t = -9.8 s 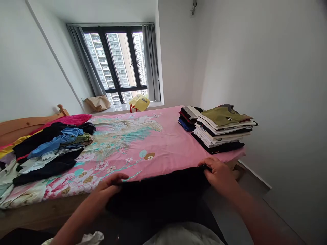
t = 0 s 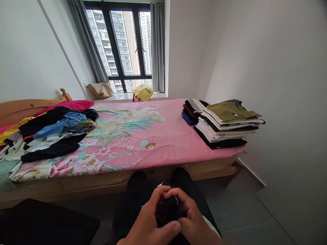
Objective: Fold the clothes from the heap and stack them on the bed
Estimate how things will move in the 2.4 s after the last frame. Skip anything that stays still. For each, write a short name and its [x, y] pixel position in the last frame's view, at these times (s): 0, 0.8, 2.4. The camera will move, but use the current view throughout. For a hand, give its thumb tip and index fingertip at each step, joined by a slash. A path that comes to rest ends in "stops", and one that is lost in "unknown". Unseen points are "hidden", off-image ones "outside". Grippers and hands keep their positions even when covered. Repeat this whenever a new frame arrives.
black shorts with white stripes: [168, 212] [163, 212] [157, 155]
left hand: [175, 224]/[172, 190] [134, 211]/[143, 201] unknown
right hand: [180, 226]/[166, 202] [187, 202]/[183, 182] [206, 108]/[200, 104]

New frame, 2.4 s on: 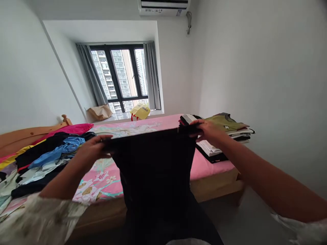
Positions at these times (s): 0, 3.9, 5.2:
black shorts with white stripes: [156, 177] [147, 146] [151, 165]
right hand: [195, 128]/[191, 125] [169, 110]/[167, 108] [177, 169]/[182, 171]

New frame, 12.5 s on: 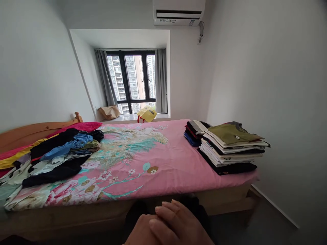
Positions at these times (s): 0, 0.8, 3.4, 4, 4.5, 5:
black shorts with white stripes: [161, 231] [161, 231] [163, 237] [173, 231] [169, 226] [171, 183]
right hand: [160, 237]/[153, 227] outside/[173, 224] [166, 237]/outside outside/[188, 240] [169, 241]/[181, 222] [169, 159]/[176, 160]

